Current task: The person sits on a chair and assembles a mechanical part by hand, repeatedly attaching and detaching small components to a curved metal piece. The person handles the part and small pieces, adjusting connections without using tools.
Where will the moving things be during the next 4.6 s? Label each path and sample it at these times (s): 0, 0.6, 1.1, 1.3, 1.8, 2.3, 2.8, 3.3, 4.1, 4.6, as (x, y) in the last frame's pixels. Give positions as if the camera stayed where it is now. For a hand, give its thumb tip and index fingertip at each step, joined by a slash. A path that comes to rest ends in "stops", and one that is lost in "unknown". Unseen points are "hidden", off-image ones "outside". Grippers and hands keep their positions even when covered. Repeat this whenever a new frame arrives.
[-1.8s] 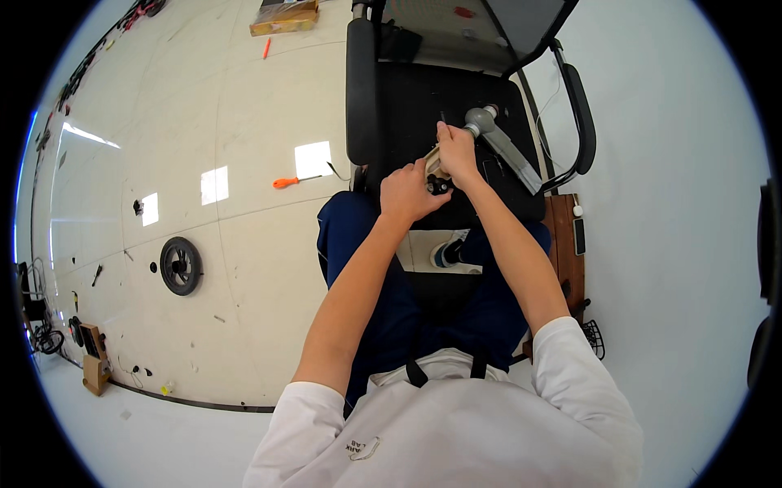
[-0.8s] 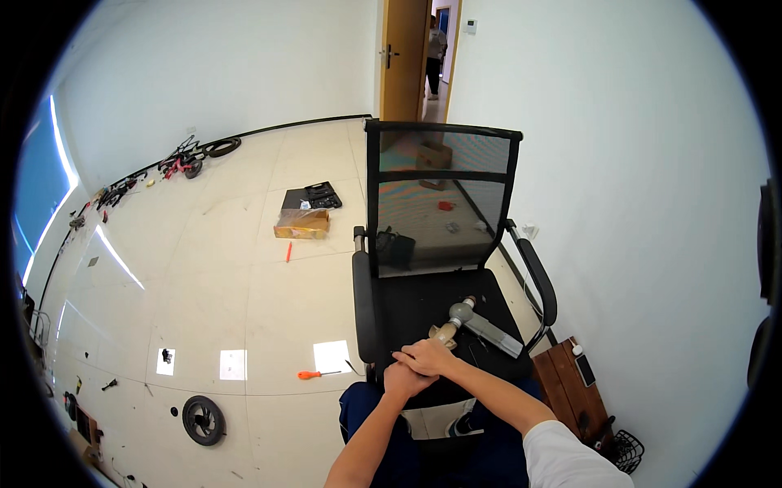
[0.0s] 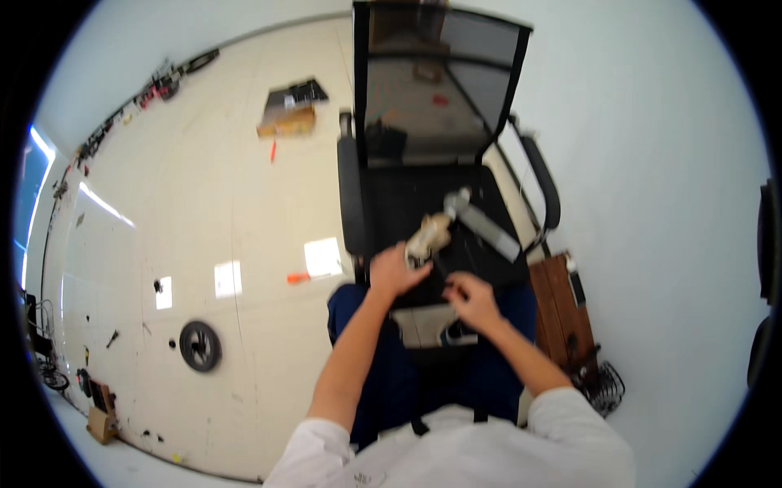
black hex key: (441, 267) (439, 267) (438, 267) (438, 255) (440, 225) hidden hidden hidden hidden hidden
right hand: (449, 292)/(451, 282) (395, 225)/(393, 218) (440, 296)/(439, 286) (468, 255)/(467, 251) (466, 218)/(461, 218) (426, 253)/(433, 253) stops

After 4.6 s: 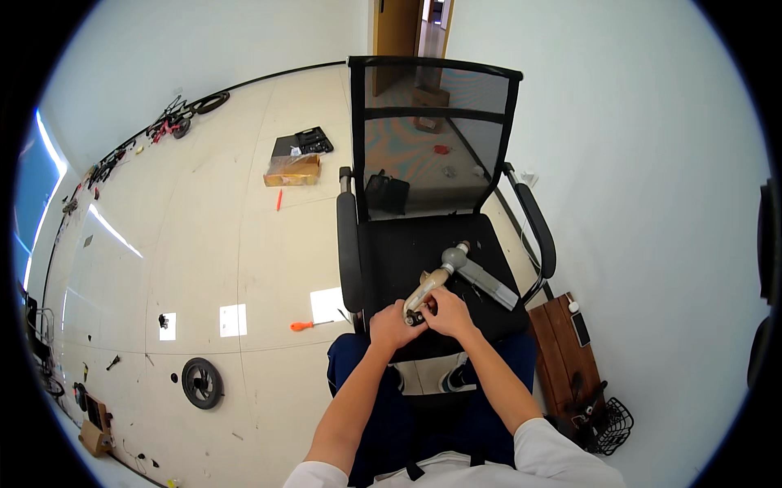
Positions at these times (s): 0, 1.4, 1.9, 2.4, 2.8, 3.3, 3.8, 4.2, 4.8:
right hand: (425, 307)/(429, 302) (428, 306)/(430, 302) (424, 304)/(431, 303) (428, 306)/(432, 302) (427, 305)/(433, 301) (446, 283)/(442, 285) (456, 267)/(446, 282) (471, 280)/(457, 289) (469, 288)/(458, 295)

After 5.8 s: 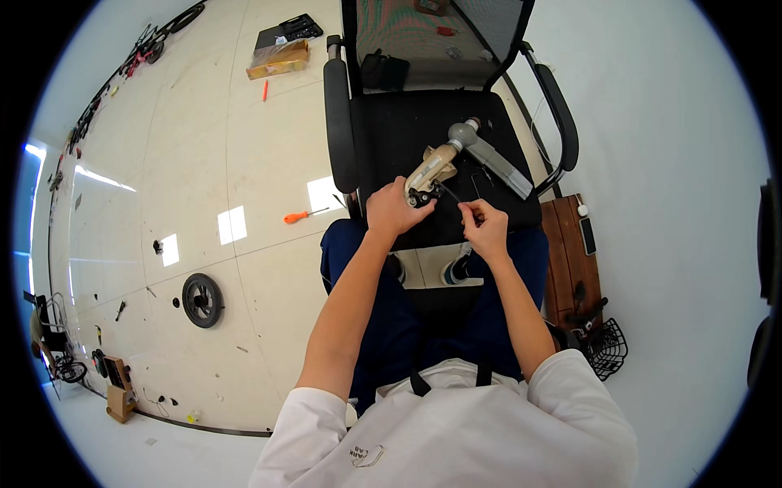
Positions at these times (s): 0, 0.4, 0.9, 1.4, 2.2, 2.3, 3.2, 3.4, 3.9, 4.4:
black hex key: (451, 194) (438, 200) (445, 186) (442, 182) hidden hidden hidden hidden (446, 175) hidden
left hand: (433, 203)/(404, 192) (432, 203)/(403, 191) (433, 203)/(405, 192) (434, 204)/(406, 190) (433, 205)/(406, 192) (432, 205)/(405, 192) (433, 205)/(404, 181) (433, 198)/(417, 171) (435, 187)/(430, 185) (438, 190)/(434, 183)
right hand: (461, 206)/(462, 211) (440, 215)/(438, 217) (456, 193)/(449, 185) (443, 171)/(442, 170) (435, 176)/(433, 178) (435, 177)/(432, 176) (428, 175)/(440, 179) (426, 173)/(444, 182) (463, 171)/(452, 155) (451, 170)/(456, 166)

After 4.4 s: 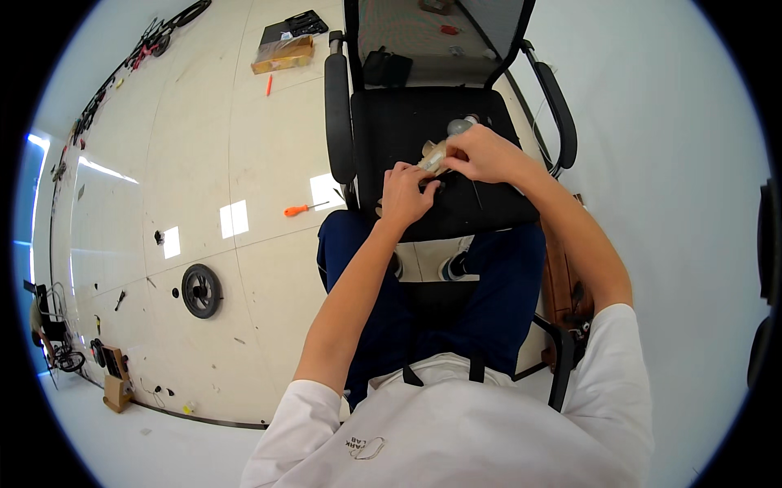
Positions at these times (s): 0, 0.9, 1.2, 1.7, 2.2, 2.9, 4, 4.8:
left hand: (436, 183)/(432, 176) (439, 186)/(442, 177) (436, 182)/(436, 175) (438, 184)/(440, 175) (436, 185)/(441, 178) (439, 186)/(439, 178) (430, 178)/(432, 170) (405, 169)/(399, 183)
right hand: (448, 164)/(453, 159) (453, 164)/(453, 165) (456, 161)/(447, 162) (453, 158)/(452, 158) (463, 182)/(454, 166) (455, 167)/(452, 163) (438, 162)/(444, 160) (440, 174)/(443, 172)

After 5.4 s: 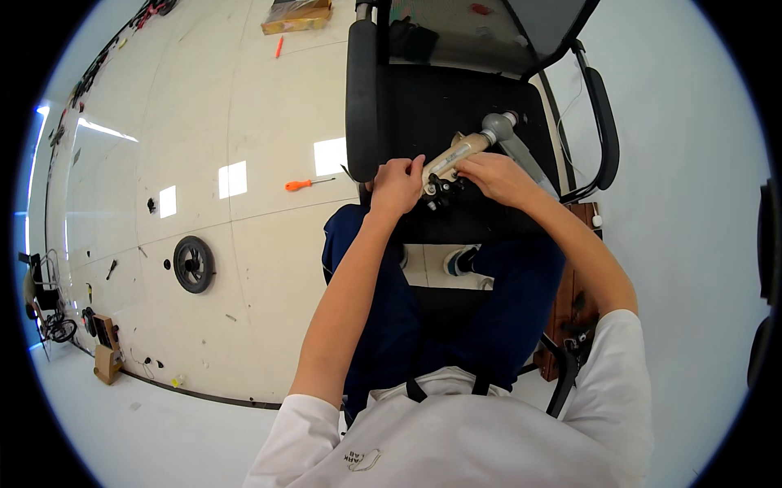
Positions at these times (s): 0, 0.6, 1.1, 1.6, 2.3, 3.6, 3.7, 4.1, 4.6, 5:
left hand: (421, 157)/(412, 177) (419, 161)/(411, 181) (421, 160)/(413, 181) (420, 162)/(412, 182) (424, 154)/(417, 173) (429, 158)/(425, 176) stops
right hand: (464, 177)/(461, 169) (464, 178)/(456, 172) (467, 178)/(460, 172) (469, 184)/(460, 177) (478, 166)/(476, 166) (447, 195)/(448, 197) (447, 197)/(449, 199) (449, 198)/(449, 201) (447, 198)/(455, 200) (447, 197)/(448, 200)

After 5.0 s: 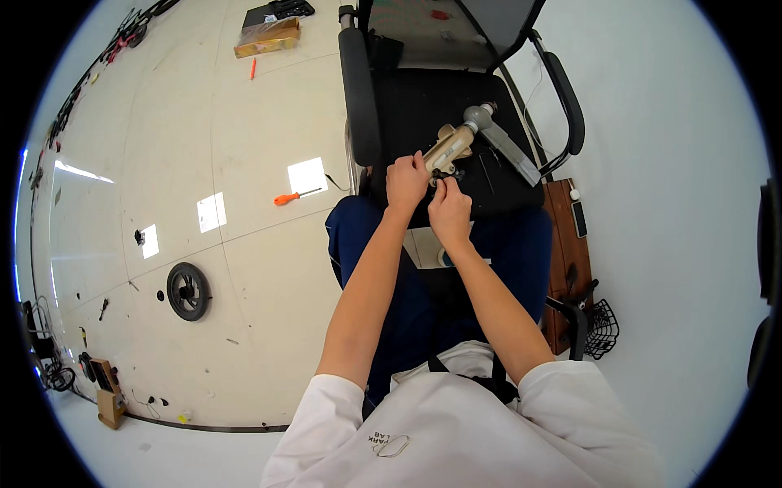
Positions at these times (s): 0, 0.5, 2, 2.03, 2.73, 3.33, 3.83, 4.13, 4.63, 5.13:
black hex key: hidden hidden hidden hidden (464, 176) (434, 185) (405, 195) (413, 198) (441, 207) (418, 158)
left hand: (419, 151)/(416, 168) (422, 152)/(418, 168) (423, 165)/(415, 163) (423, 161)/(414, 167) (427, 158)/(417, 174) (434, 181)/(426, 175) (431, 155)/(419, 169) (430, 158)/(418, 172) (428, 159)/(415, 172) (426, 168)/(419, 182)
right hand: (439, 182)/(440, 185) (441, 190)/(445, 187) (390, 181)/(389, 176) (391, 188)/(389, 184) (482, 175)/(479, 171) (408, 183)/(398, 169) (428, 228)/(427, 221) (409, 202)/(403, 211) (443, 227)/(440, 234) (426, 141)/(424, 131)

